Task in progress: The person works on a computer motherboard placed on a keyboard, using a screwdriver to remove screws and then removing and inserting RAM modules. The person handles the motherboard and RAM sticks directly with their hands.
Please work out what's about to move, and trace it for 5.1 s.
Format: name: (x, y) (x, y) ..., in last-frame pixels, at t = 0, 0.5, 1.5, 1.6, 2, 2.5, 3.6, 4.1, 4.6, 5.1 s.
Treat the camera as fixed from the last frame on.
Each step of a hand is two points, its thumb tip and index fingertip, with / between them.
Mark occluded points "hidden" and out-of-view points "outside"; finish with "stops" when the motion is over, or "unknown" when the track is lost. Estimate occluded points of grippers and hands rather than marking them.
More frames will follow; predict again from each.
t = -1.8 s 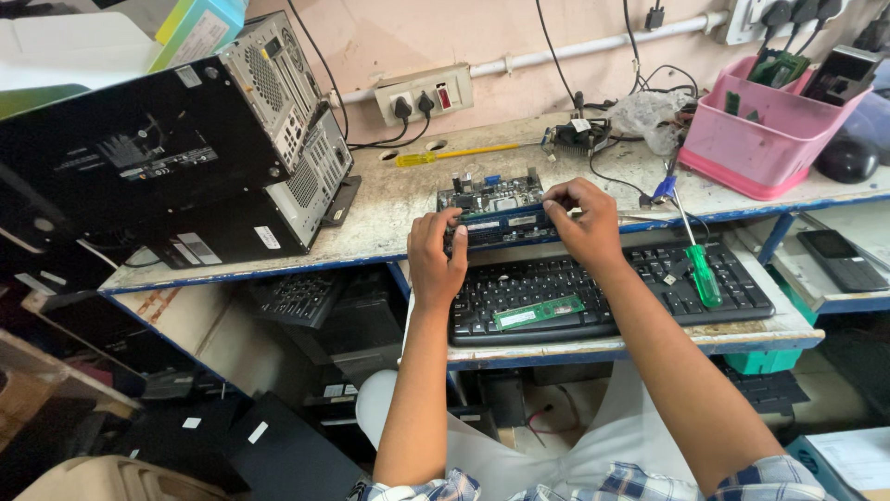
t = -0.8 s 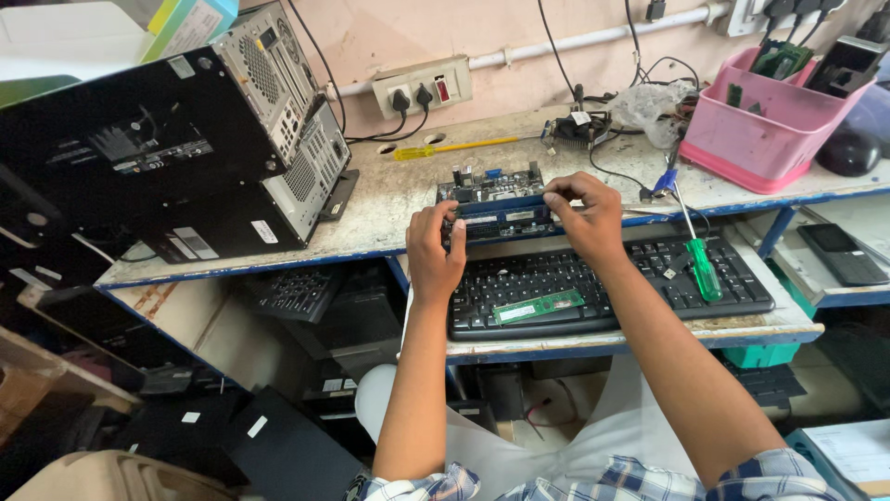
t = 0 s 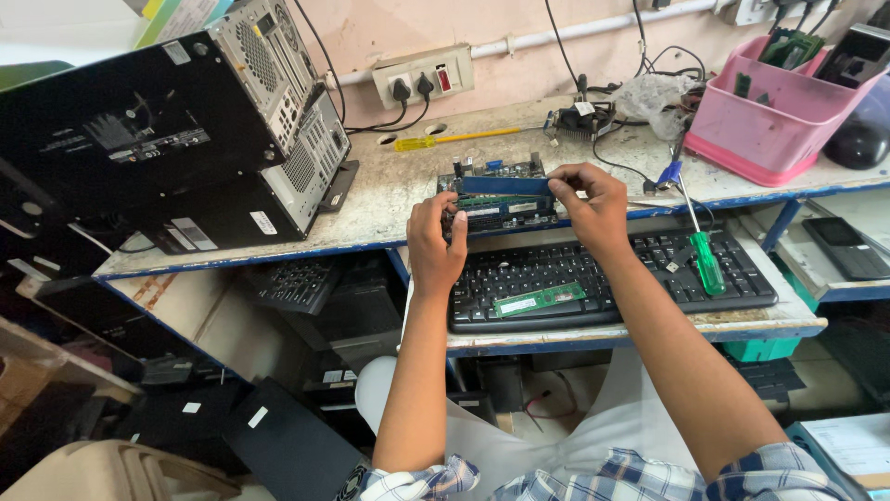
blue RAM stick: (506, 185) (504, 193) (502, 204) stops
slim green RAM stick: hidden hidden hidden hidden hidden (539, 174) (504, 177) (505, 190) stops
right hand: (554, 183)/(554, 177) (555, 182)/(555, 178) (630, 139)/(636, 128) (679, 125)/(688, 106) (728, 100)/(728, 77) (577, 161)/(577, 150) (552, 171)/(551, 171) (550, 176)/(551, 177) (544, 183)/(548, 183) (544, 189)/(544, 189)

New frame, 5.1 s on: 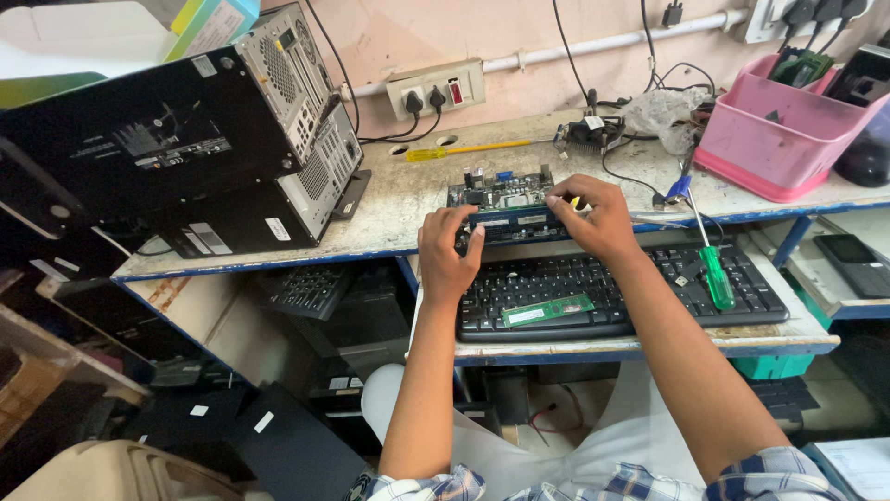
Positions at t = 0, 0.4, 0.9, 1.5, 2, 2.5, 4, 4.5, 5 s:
green RAM stick with white label: hidden hidden hidden hidden hidden (566, 162) (505, 204) (507, 200) (499, 205)
left hand: (481, 228)/(475, 209) (480, 229)/(475, 212) (480, 230)/(468, 202) (476, 238)/(467, 219) (476, 235)/(467, 217) (474, 235)/(463, 217) (464, 219)/(462, 212) (473, 224)/(463, 200) (474, 225)/(468, 199)
right hand: (552, 201)/(553, 201) (551, 205)/(552, 202) (552, 191)/(558, 182) (763, 100)/(780, 87) (724, 100)/(787, 67) (588, 144)/(617, 98) (539, 203)/(550, 194) (537, 202)/(538, 185) (537, 201)/(531, 188)

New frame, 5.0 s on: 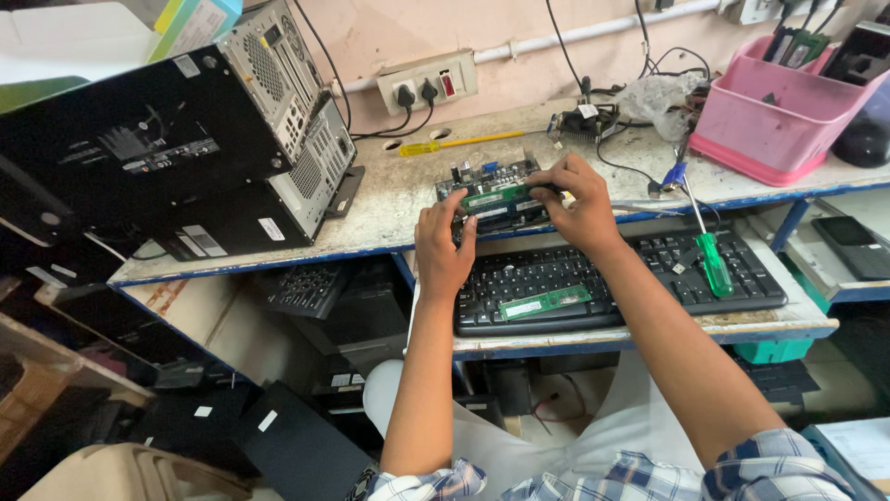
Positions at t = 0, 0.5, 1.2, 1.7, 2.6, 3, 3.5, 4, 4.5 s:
green RAM stick with white label: (498, 198) (497, 204) (501, 198) (507, 198) (513, 200) (513, 202) (516, 202) (478, 198) (478, 198)
left hand: (473, 219)/(466, 193) (469, 214)/(463, 205) (464, 208)/(461, 205) (466, 210)/(462, 204) (462, 211)/(470, 193) (463, 213)/(469, 199) (485, 224)/(471, 195) (500, 231)/(468, 212) (470, 222)/(447, 202)
right hand: (536, 194)/(530, 181) (537, 196)/(532, 186) (533, 196)/(527, 183) (534, 199)/(528, 185) (535, 202)/(531, 189) (536, 204)/(531, 191) (540, 203)/(535, 194) (564, 173)/(560, 167) (571, 186)/(557, 172)

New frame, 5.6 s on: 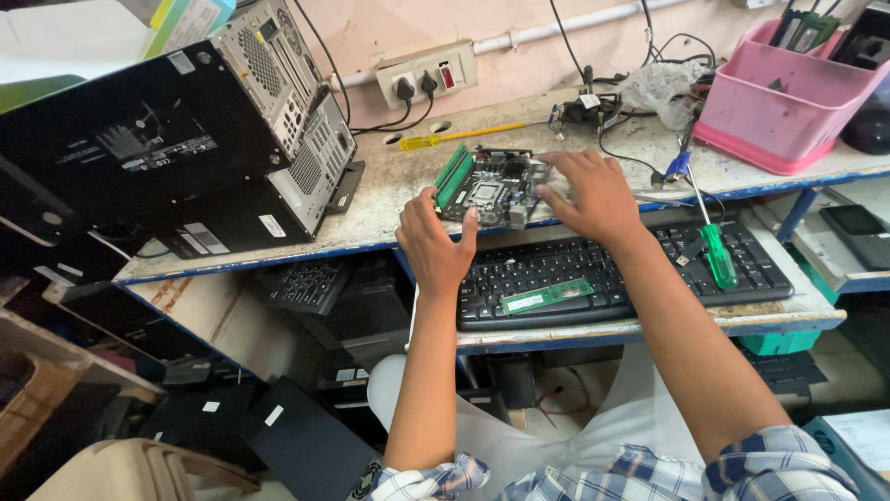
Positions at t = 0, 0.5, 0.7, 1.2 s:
computer motherboard: (492, 188) (492, 189) (494, 194) (510, 201)
left hand: (474, 209)/(434, 188) (459, 211)/(427, 182) (453, 214)/(440, 186) (459, 213)/(453, 190)
right hand: (542, 193)/(544, 157) (540, 187)/(545, 170) (547, 185)/(551, 179) (588, 150)/(596, 155)

